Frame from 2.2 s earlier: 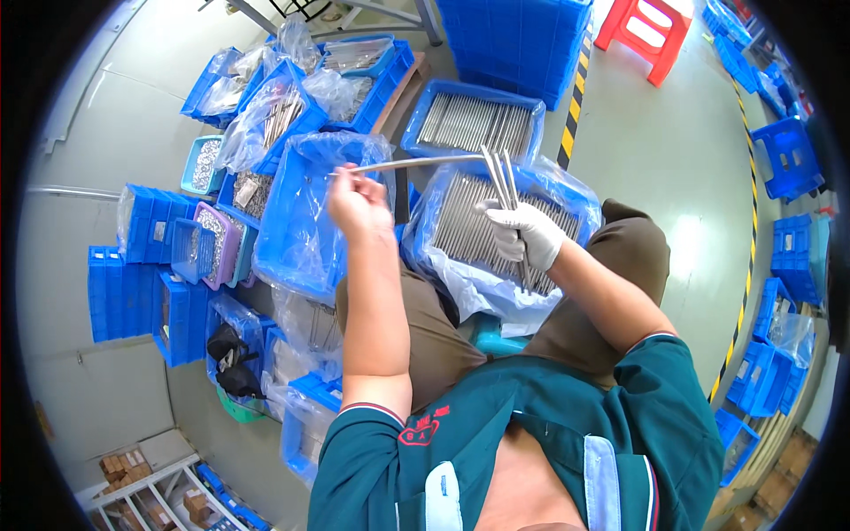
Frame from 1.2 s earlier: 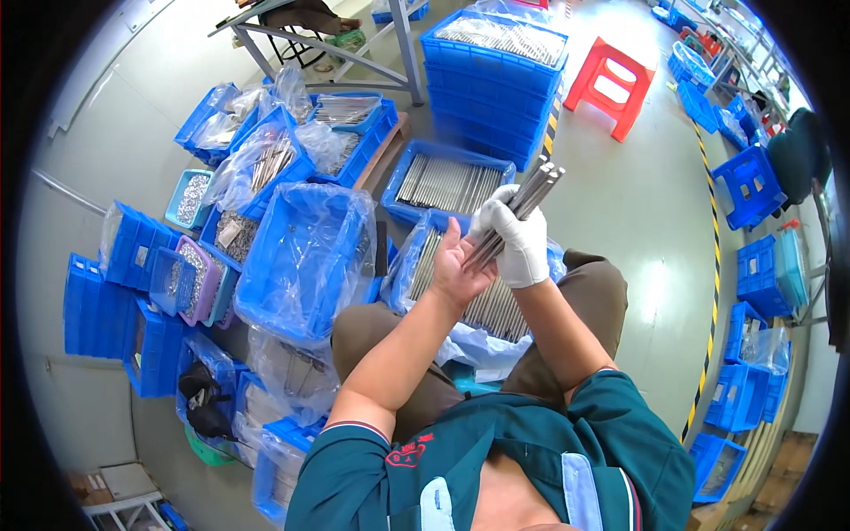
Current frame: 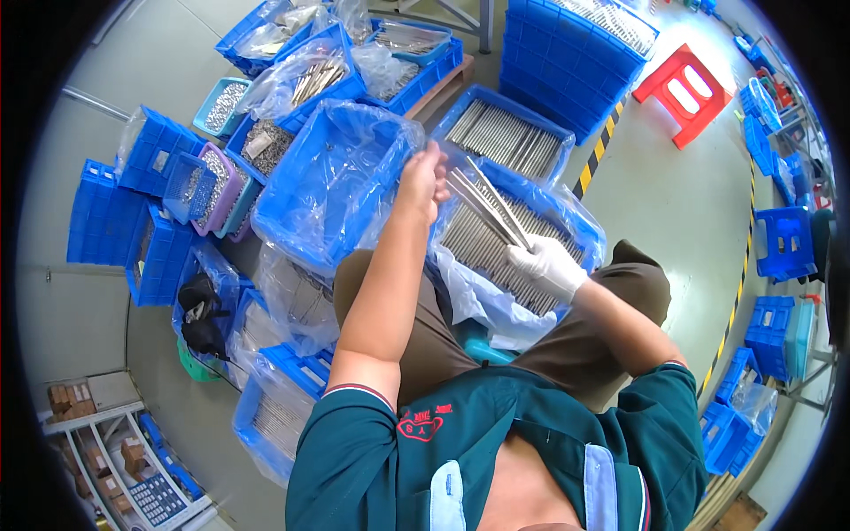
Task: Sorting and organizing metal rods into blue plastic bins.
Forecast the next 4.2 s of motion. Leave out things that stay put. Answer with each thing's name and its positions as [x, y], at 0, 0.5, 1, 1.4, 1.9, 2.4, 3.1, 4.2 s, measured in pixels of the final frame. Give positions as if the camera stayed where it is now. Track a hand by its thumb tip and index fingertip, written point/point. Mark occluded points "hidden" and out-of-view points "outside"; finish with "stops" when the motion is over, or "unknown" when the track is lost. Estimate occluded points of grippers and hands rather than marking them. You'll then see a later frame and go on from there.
bunch of metal rods: [497, 215] [524, 187] [521, 190] [521, 191] [525, 188] [527, 181] [522, 186] [515, 196]
left hand: [434, 144]/[443, 158] [457, 160]/[460, 144] [458, 160]/[468, 146] [458, 162]/[469, 148] [470, 160]/[484, 155] [481, 160]/[487, 162] [472, 155]/[473, 152] [467, 154]/[468, 153]
right hand: [506, 252]/[510, 259] [534, 218]/[534, 228] [532, 221]/[533, 228] [534, 224]/[535, 220] [537, 220]/[540, 215] [538, 214]/[536, 219] [536, 217]/[541, 223] [532, 222]/[535, 225]

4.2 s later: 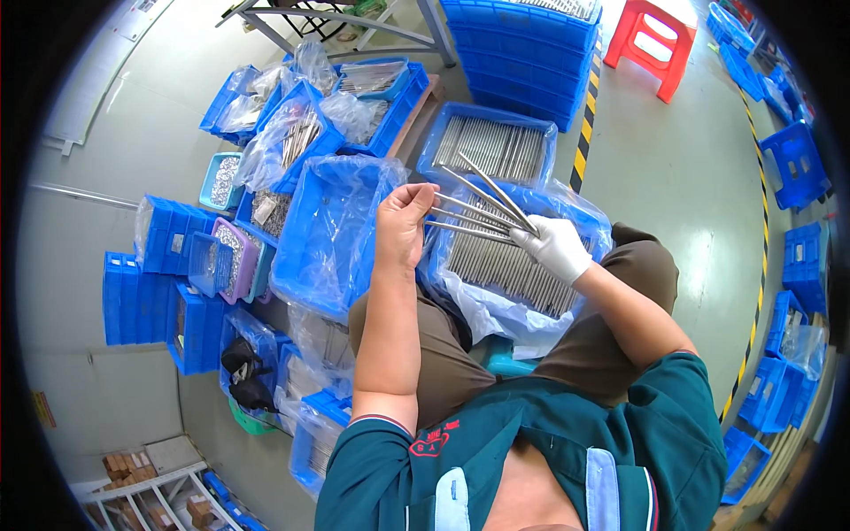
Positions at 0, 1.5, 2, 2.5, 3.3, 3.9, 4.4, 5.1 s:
bunch of metal rods: [491, 212] [486, 230] [484, 233] [483, 228] [480, 247] [487, 240] [487, 163] [461, 161]
left hand: [429, 188]/[432, 186] [435, 194]/[435, 195] [423, 194]/[433, 197] [447, 200]/[450, 197] [434, 198]/[437, 195] [383, 183]/[386, 182] [379, 194]/[387, 192] [355, 186]/[372, 198]
right hand: [514, 233]/[520, 235] [512, 249]/[521, 250] [510, 252]/[517, 253] [507, 247]/[516, 250] [506, 263]/[517, 262] [509, 257]/[517, 262] [485, 178]/[477, 181] [456, 150]/[453, 153]

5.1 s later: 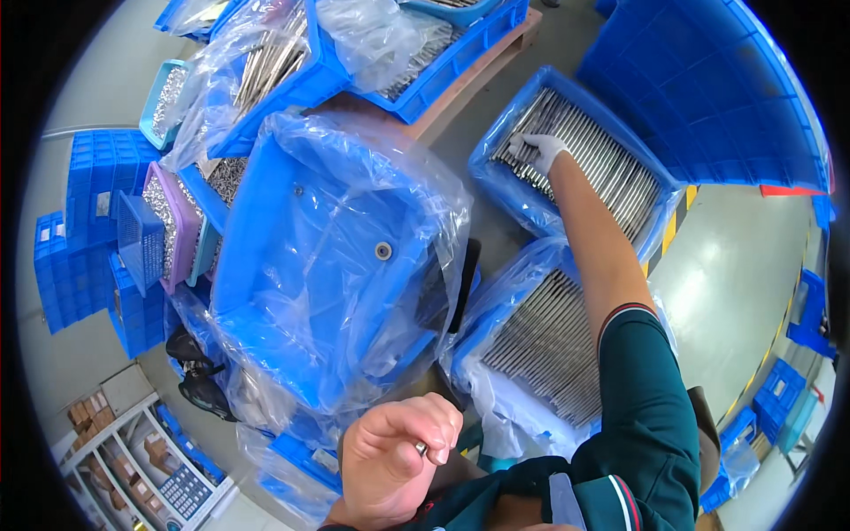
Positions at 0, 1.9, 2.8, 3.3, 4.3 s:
bunch of metal rods: hidden hidden [555, 292] [618, 380] [642, 457]
small metal nut: [421, 449] hidden hidden hidden [544, 413]
left hand: [403, 459]/[434, 449] [424, 473]/[449, 452] [334, 459]/[365, 441] [482, 393]/[495, 398] [537, 407]/[559, 408]
right hand: [524, 133]/[515, 134] [549, 321]/[559, 316] [558, 311]/[562, 308] [660, 347]/[638, 360] [622, 475]/[613, 471]

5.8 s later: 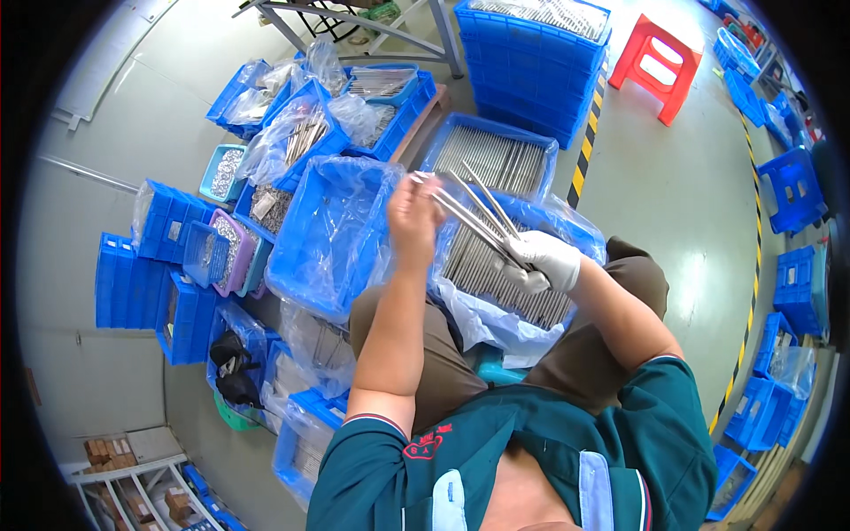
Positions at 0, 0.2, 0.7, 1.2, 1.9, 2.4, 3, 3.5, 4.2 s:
bunch of metal rods: [485, 223] [506, 228] [535, 213] [531, 211] [498, 222] [504, 217] [492, 224] stops
left hand: [427, 179]/[433, 183] [360, 174]/[369, 175] [537, 249]/[539, 237] [443, 205]/[455, 209] [423, 195]/[431, 194] [442, 197]/[451, 195] [422, 183]/[429, 182] [449, 196]/[454, 197] [433, 189]/[435, 187]
right hand: [511, 243]/[503, 267] [527, 250]/[522, 270] [525, 209]/[527, 228] [523, 236]/[512, 239] [513, 253]/[516, 257] [515, 247]/[518, 252] [516, 251]/[521, 258] [514, 251]/[518, 256] [520, 241]/[526, 250]

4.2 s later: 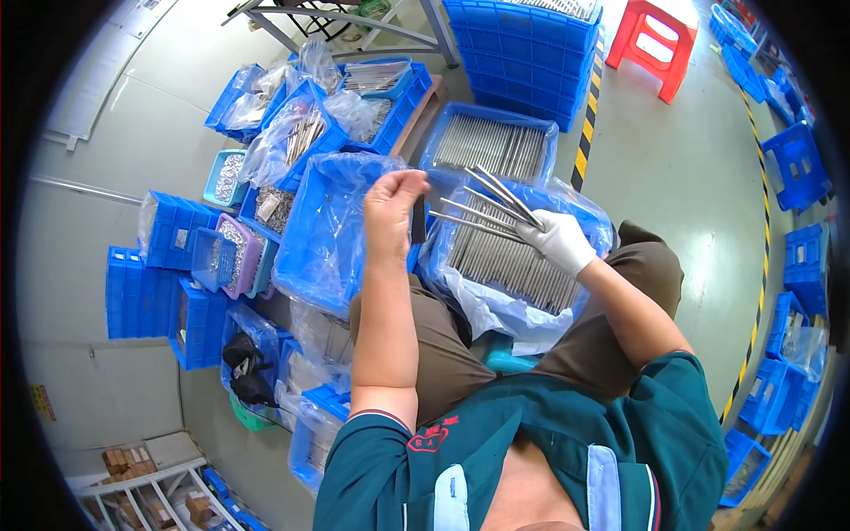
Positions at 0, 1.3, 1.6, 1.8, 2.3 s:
left hand: [426, 179]/[428, 176] [446, 192]/[451, 192] [442, 191]/[453, 194] [460, 199]/[462, 194] [453, 203]/[452, 199]

